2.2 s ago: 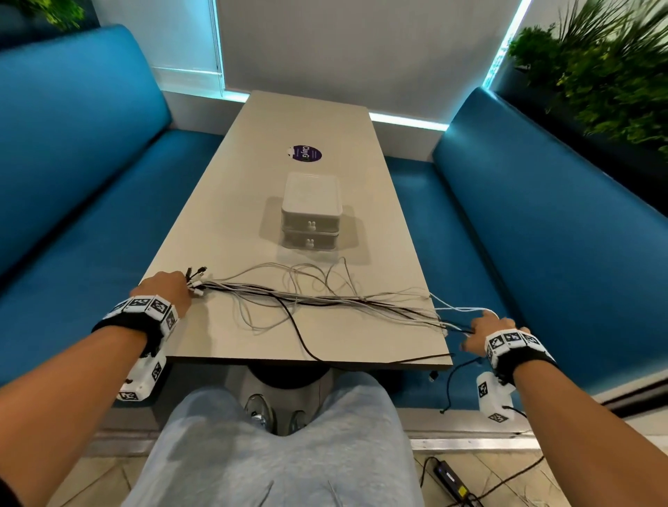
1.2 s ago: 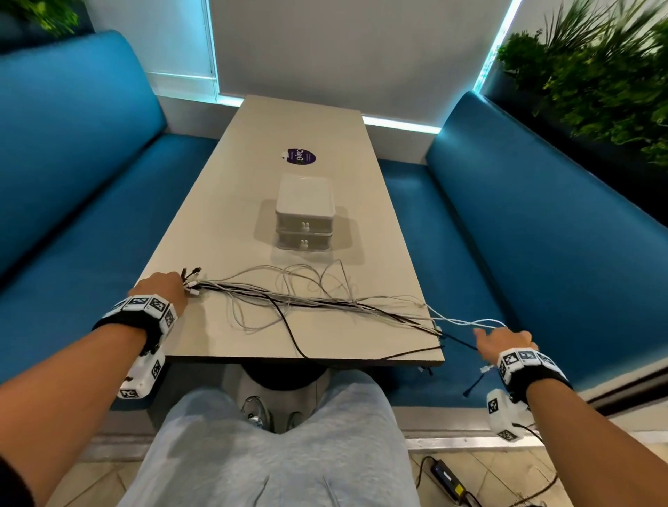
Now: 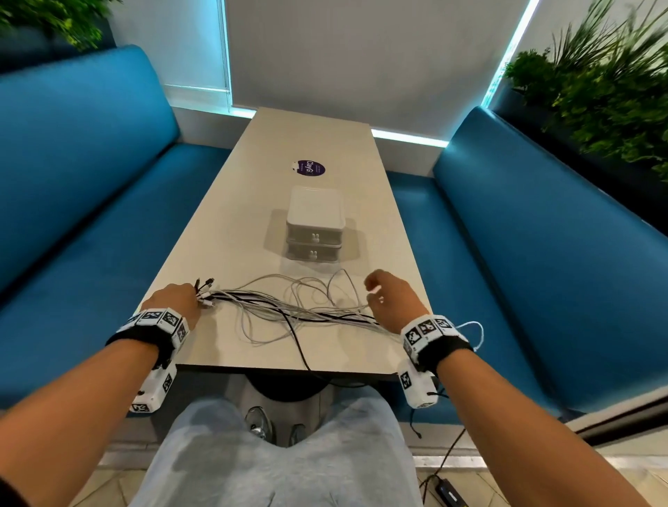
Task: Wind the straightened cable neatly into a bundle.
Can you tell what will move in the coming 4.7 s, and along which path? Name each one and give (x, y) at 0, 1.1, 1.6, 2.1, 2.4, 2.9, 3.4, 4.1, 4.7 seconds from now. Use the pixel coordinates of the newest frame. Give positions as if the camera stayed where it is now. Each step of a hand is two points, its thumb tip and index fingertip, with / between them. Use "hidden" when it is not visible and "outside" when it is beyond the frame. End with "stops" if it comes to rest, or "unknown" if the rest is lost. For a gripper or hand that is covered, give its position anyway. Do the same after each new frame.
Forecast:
bunch of black and white cables: (313, 315) (323, 316) (323, 314) (279, 290) (348, 292) (330, 283) (334, 288) (335, 313) (368, 312)
left hand: (197, 302)/(186, 307) (190, 302)/(184, 307) (243, 300)/(235, 297) (274, 241)/(271, 248) (300, 226)/(300, 236) (247, 195)/(237, 191) (198, 169)/(186, 164) (227, 185)/(213, 185) (288, 220)/(286, 228)
right hand: (373, 296)/(366, 290) (460, 324)/(466, 337) (395, 299)/(393, 295) (275, 316)/(283, 262) (255, 306)/(268, 300) (367, 305)/(388, 313) (484, 350)/(481, 357) (454, 355)/(475, 334) (257, 313)/(276, 256)

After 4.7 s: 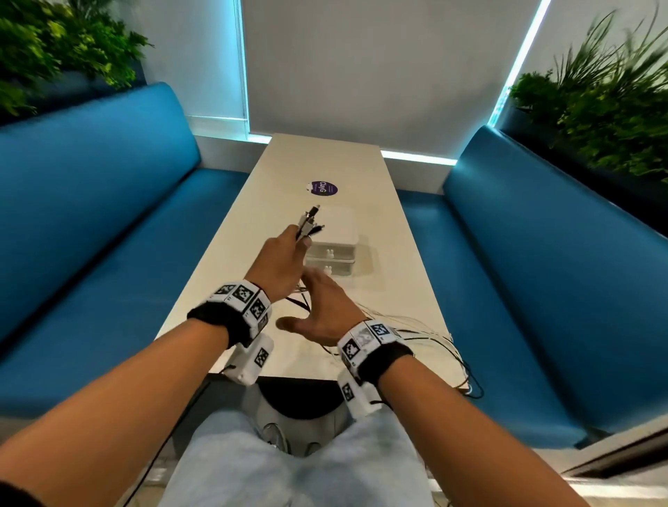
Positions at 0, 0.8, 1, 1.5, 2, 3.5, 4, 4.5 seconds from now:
bunch of black and white cables: (381, 322) (300, 311) (308, 313) (314, 308) (322, 303) (304, 290) (299, 309) (293, 274)
left hand: (305, 237)/(303, 244) (283, 261)/(273, 276) (293, 293)/(279, 302) (306, 318)/(300, 316) (319, 312)/(304, 314) (319, 286)/(318, 304) (291, 261)/(299, 275) (302, 264)/(295, 294)
right hand: (277, 322)/(294, 270) (313, 314)/(322, 327) (318, 311)/(328, 327) (324, 305)/(329, 319) (327, 306)/(331, 313) (310, 322)/(308, 325) (306, 325)/(315, 331) (286, 338)/(297, 348)

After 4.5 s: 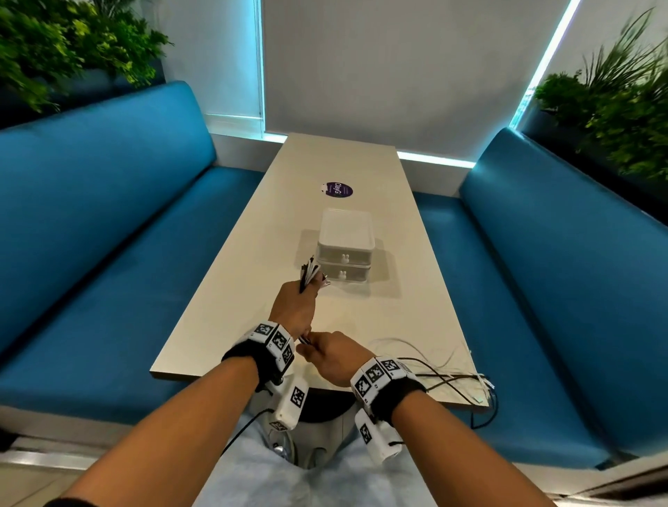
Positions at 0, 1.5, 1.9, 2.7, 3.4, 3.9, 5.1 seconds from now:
bunch of black and white cables: (309, 280) (342, 324) (346, 334) (337, 308) (329, 307) (319, 297) (325, 272)
left hand: (319, 271)/(310, 301) (325, 332)/(325, 329) (341, 347)/(334, 335) (325, 310)/(312, 307) (356, 315)/(333, 320) (333, 304)/(327, 314) (337, 274)/(330, 284)
right hand: (300, 346)/(311, 356) (356, 331)/(358, 330) (357, 336)/(366, 344) (368, 331)/(378, 339) (331, 352)/(334, 354) (330, 350)/(335, 348) (339, 346)/(354, 360)

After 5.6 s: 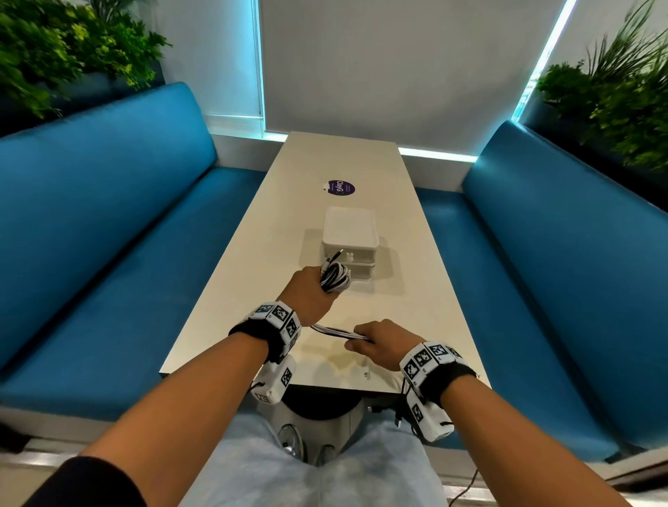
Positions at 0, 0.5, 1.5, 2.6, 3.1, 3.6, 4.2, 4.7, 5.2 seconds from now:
bunch of black and white cables: (334, 279) (345, 309) (355, 326) (334, 288) (340, 303) (343, 316) (342, 303) (335, 285) (332, 283)
left hand: (341, 286)/(332, 293) (349, 318)/(338, 320) (340, 335)/(342, 326) (345, 291)/(333, 295) (369, 322)/(345, 327) (358, 356)/(358, 326) (345, 322)/(345, 318) (349, 300)/(342, 289) (347, 288)/(340, 293)
right hand: (347, 343)/(362, 352) (348, 335)/(366, 339) (355, 344)/(349, 330) (367, 317)/(367, 325) (362, 324)/(359, 323) (351, 328)/(349, 336) (343, 344)/(335, 323) (341, 336)/(349, 328) (347, 332)/(349, 341)

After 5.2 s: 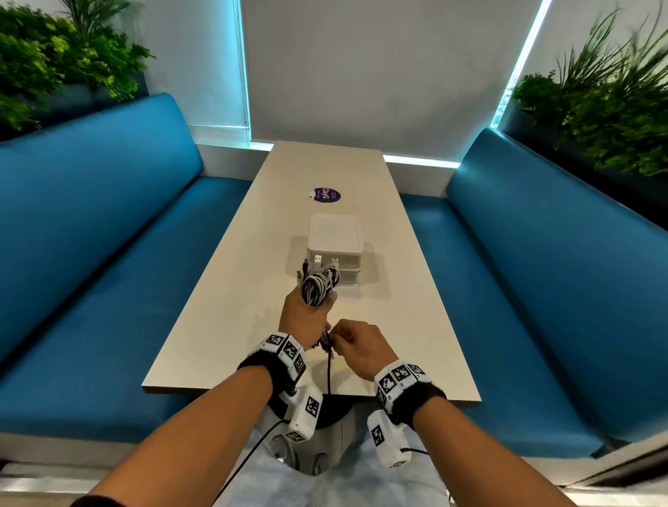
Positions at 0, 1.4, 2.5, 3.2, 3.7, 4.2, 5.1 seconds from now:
bunch of black and white cables: (317, 289) (332, 327) (338, 327) (342, 337) (346, 369) (345, 363) (338, 339)
left hand: (332, 293)/(325, 299) (338, 351)/(335, 330) (318, 337)/(325, 324) (347, 359)/(344, 350) (328, 356)/(336, 345) (332, 369)/(341, 353) (332, 368)/(330, 362)
right hand: (333, 337)/(335, 346) (354, 344)/(350, 352) (359, 337)/(359, 339) (357, 336)/(355, 332) (331, 351)/(338, 329) (350, 380)/(350, 354) (343, 349)/(341, 331)

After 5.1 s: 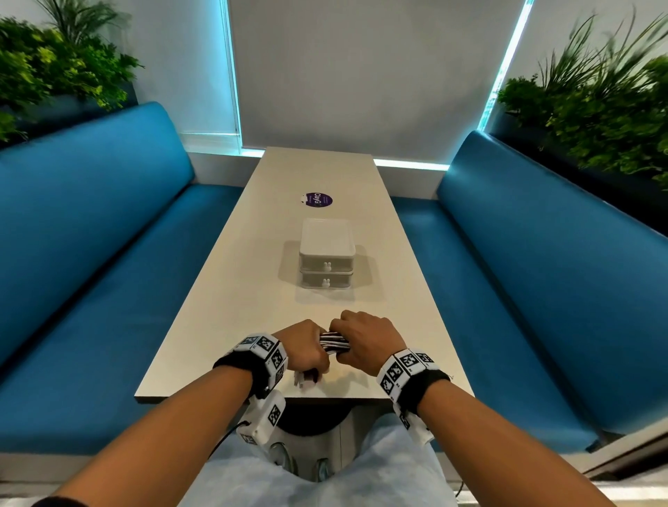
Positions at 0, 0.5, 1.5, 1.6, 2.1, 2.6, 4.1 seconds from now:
bunch of black and white cables: (332, 342) (335, 346) (323, 337) (322, 338) (325, 332) (328, 336) (329, 312)
left hand: (327, 371)/(324, 366) (315, 349)/(314, 348) (305, 334)/(311, 323) (303, 336)/(310, 330) (307, 334)/(311, 336) (314, 343)/(316, 346) (323, 315)/(321, 305)
right hand: (337, 352)/(334, 334) (324, 371)/(331, 343) (317, 369)/(330, 360) (329, 356)/(332, 351) (330, 331)/(333, 331) (336, 336)/(336, 333) (333, 314)/(336, 312)

